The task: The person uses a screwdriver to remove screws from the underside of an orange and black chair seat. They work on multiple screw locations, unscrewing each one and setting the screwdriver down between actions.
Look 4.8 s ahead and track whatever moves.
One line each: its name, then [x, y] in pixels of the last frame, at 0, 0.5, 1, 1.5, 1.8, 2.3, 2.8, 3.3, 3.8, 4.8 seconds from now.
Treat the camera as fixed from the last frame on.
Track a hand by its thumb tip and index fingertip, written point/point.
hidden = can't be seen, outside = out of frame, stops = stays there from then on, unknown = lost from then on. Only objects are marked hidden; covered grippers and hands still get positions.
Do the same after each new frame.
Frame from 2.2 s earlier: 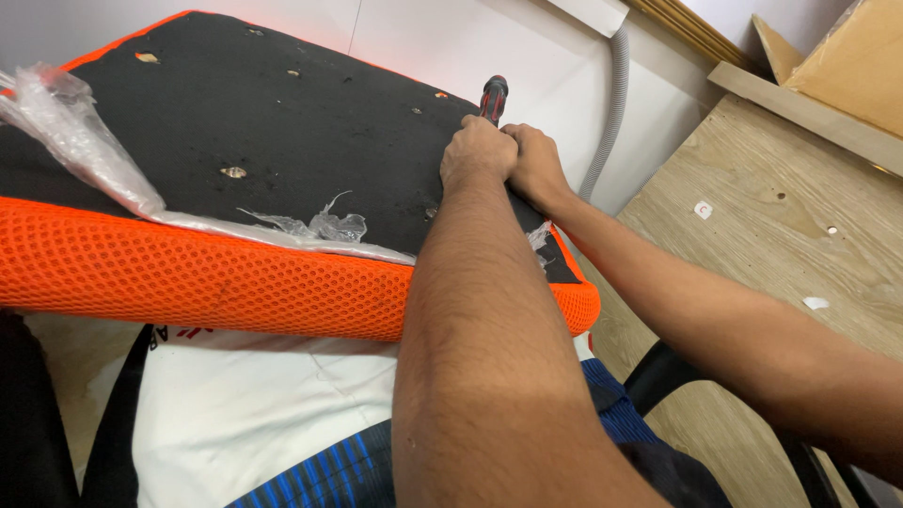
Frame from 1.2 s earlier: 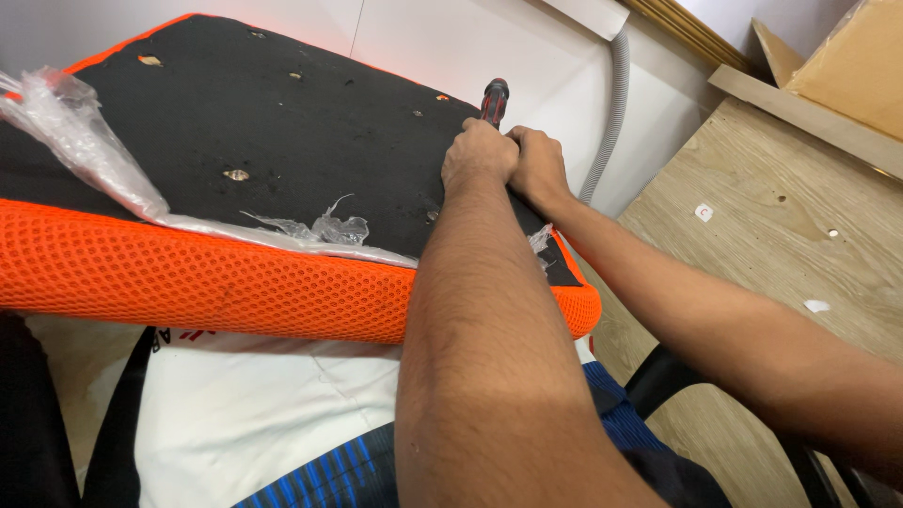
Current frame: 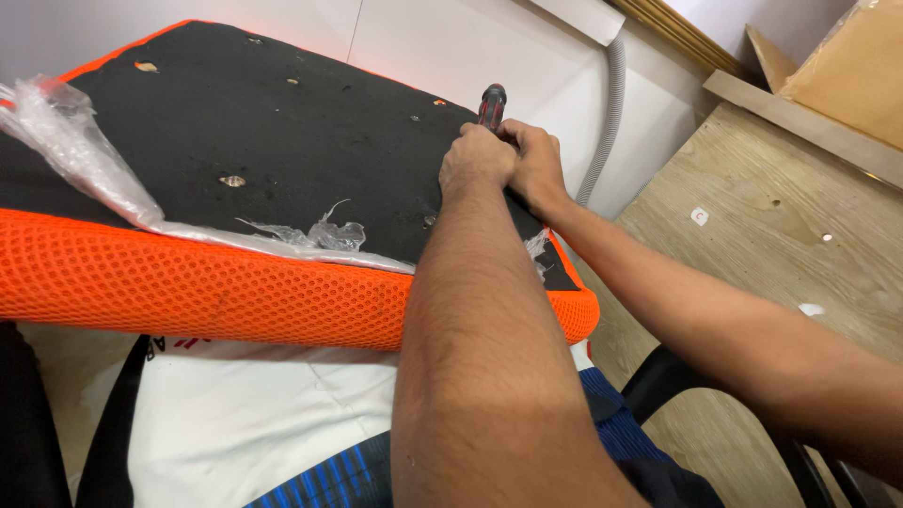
orange and black chair seat: [289, 185] [289, 188] [314, 199] [311, 197] [307, 207] [391, 244] [295, 224] [262, 238] [278, 232] [259, 208]
red and black screwdriver: [487, 124] [465, 113] [298, 87] [46, 72] [69, 87] [96, 103] [48, 63] [53, 93] [97, 92] [68, 22]
small dark screw: hidden hidden hidden hidden hidden hidden hidden [182, 102] [176, 91] [198, 63]
left hand: [501, 150]/[475, 149] [477, 130]/[449, 124] [301, 117]/[281, 115] [94, 126]/[53, 129] [110, 139]/[52, 146] [91, 118]/[51, 121] [100, 93]/[58, 92] [92, 100]/[93, 107] [128, 102]/[131, 108] [107, 23]/[97, 39]
right hand: [492, 151]/[492, 144] [468, 156]/[467, 152] [477, 154]/[471, 158] [494, 149]/[495, 148] [519, 171]/[511, 179] [519, 206]/[513, 215] [368, 127]/[358, 139] [179, 81]/[194, 65] [168, 69]/[186, 62] [200, 47]/[216, 41]

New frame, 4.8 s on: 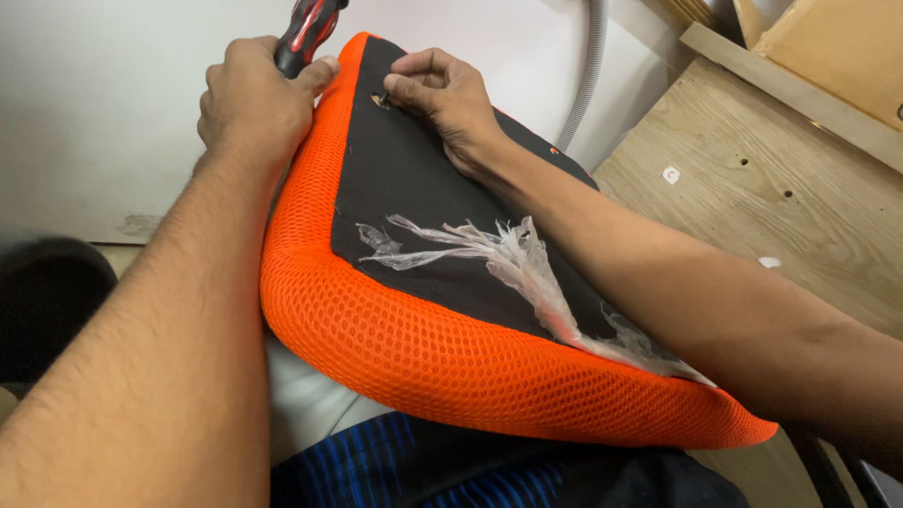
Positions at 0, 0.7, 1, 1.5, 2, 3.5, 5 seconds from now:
orange and black chair seat: [459, 247] [476, 255] [475, 253] [474, 253] [474, 251] stops
red and black screwdriver: [286, 68] [385, 57] [357, 59] [360, 52] [358, 53] [365, 65] [368, 70]
left hand: [329, 70]/[304, 82] [412, 71]/[391, 57] [375, 81]/[361, 60] [372, 76]/[343, 46] [388, 86]/[342, 52] [373, 100]/[366, 60] [375, 102]/[376, 53]

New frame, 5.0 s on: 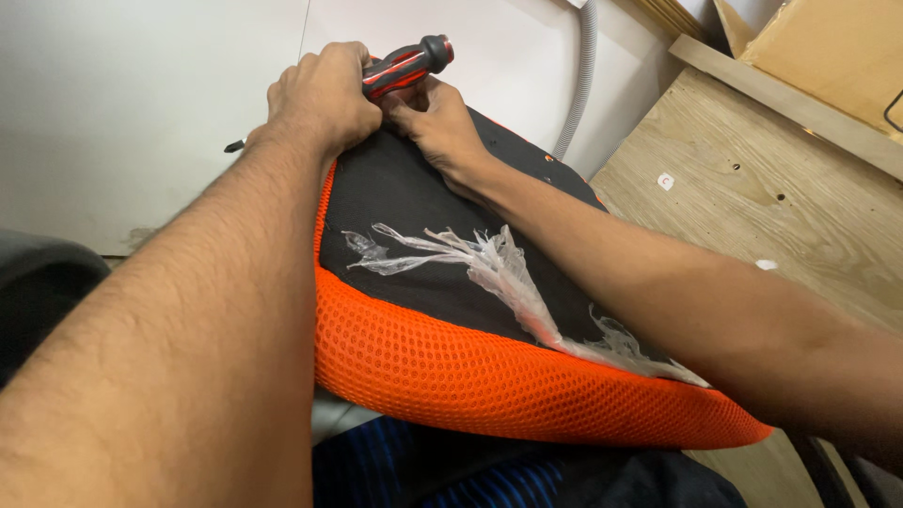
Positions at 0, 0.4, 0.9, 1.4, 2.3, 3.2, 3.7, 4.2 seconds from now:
left hand: [364, 117]/[365, 71] [364, 117]/[368, 73] [373, 123]/[364, 76] [367, 121]/[366, 76] [371, 127]/[369, 88] stops
right hand: [379, 98]/[386, 100] [385, 105]/[385, 103] [384, 103]/[386, 100] [387, 111]/[385, 104] [391, 118]/[390, 113] [386, 113]/[385, 110] stops

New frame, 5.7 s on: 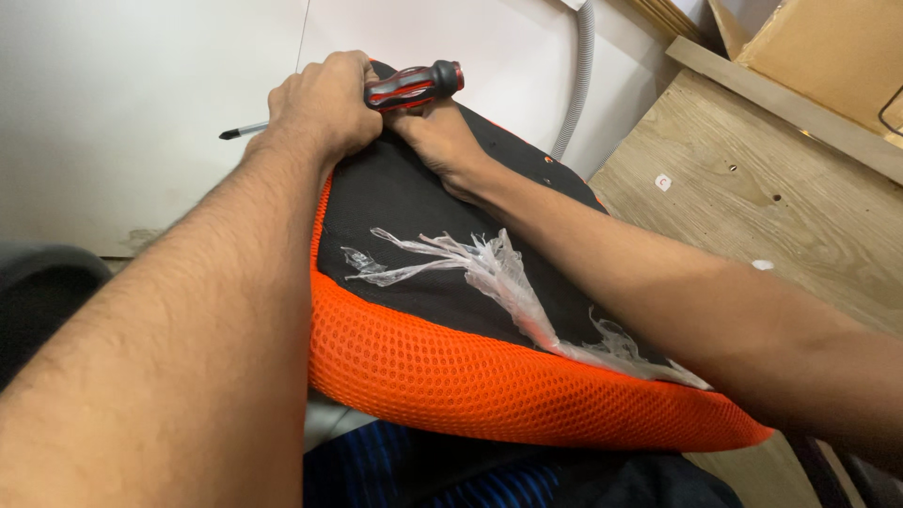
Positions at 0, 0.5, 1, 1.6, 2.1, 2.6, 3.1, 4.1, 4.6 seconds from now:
red and black screwdriver: [358, 100] [355, 98] [355, 98] [343, 87] [329, 60] [396, 40] [461, 21] [446, 21] [434, 18]
small dark screw: hidden hidden hidden hidden [384, 111] [358, 106] [385, 110] hidden hidden
left hand: [358, 125]/[367, 87] [353, 122]/[362, 83] [359, 121]/[362, 84] [348, 107]/[343, 71] [361, 53]/[332, 50] [370, 17]/[367, 33] [371, 74]/[377, 74] [392, 102]/[374, 82] [394, 85]/[370, 73]
right hand: [389, 124]/[385, 108] [384, 112]/[382, 110] [388, 116]/[385, 112] [380, 110]/[380, 105] [395, 111]/[378, 101] [353, 76]/[336, 63] [424, 51]/[413, 55] [405, 59]/[398, 65] [393, 62]/[402, 75]

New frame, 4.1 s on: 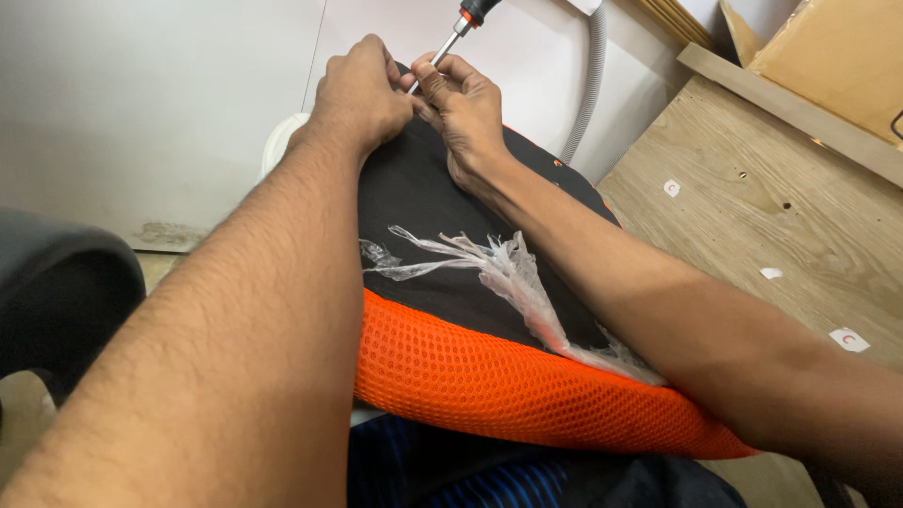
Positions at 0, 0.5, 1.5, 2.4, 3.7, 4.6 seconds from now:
red and black screwdriver: [463, 25] [451, 22] [436, 19] [437, 15] [439, 22] [443, 23]
left hand: [407, 104]/[390, 85] [409, 88]/[386, 76] [415, 96]/[408, 83] [415, 93]/[411, 78] [420, 92]/[411, 83] [429, 103]/[408, 90]
right hand: [421, 62]/[414, 68] [410, 65]/[417, 78] [418, 38]/[411, 36] [425, 37]/[412, 33] [413, 43]/[420, 56] [421, 42]/[423, 54]

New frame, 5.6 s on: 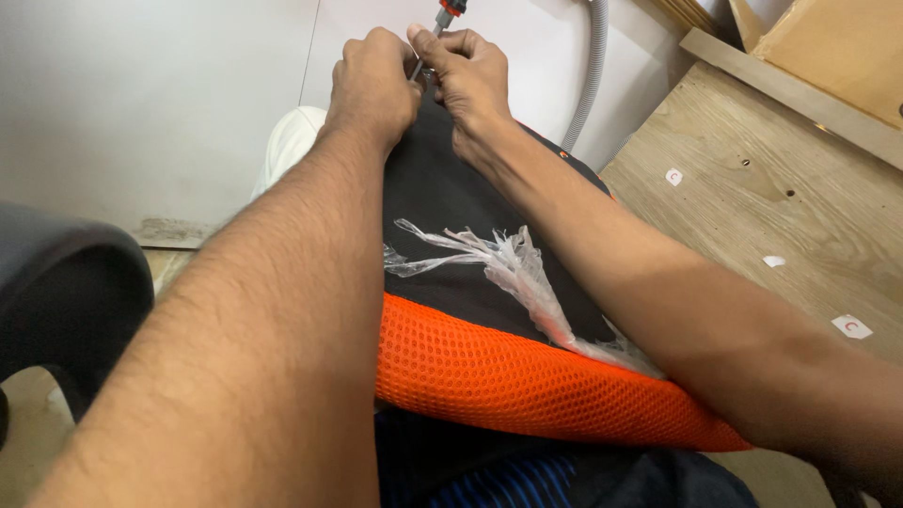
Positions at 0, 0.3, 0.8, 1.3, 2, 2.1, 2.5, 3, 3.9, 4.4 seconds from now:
red and black screwdriver: [444, 17] [434, 10] [433, 13] [431, 11] [434, 15] [426, 13] [440, 18] [444, 25] [437, 18] [439, 12]
left hand: [417, 87]/[409, 66] [415, 79]/[415, 68] [426, 92]/[412, 77] [415, 101]/[411, 87] [416, 90]/[402, 63] [413, 83]/[397, 60] [415, 86]/[408, 65] [415, 95]/[406, 76] [414, 90]/[406, 75] [413, 97]/[410, 85]
right hand: [414, 29]/[423, 48] [419, 30]/[412, 38] [421, 29]/[413, 32] [420, 29]/[412, 31] [409, 26]/[416, 41] [412, 27]/[407, 33] [421, 30]/[426, 47] [420, 35]/[426, 52] [431, 19]/[417, 22] outside/[425, 1]

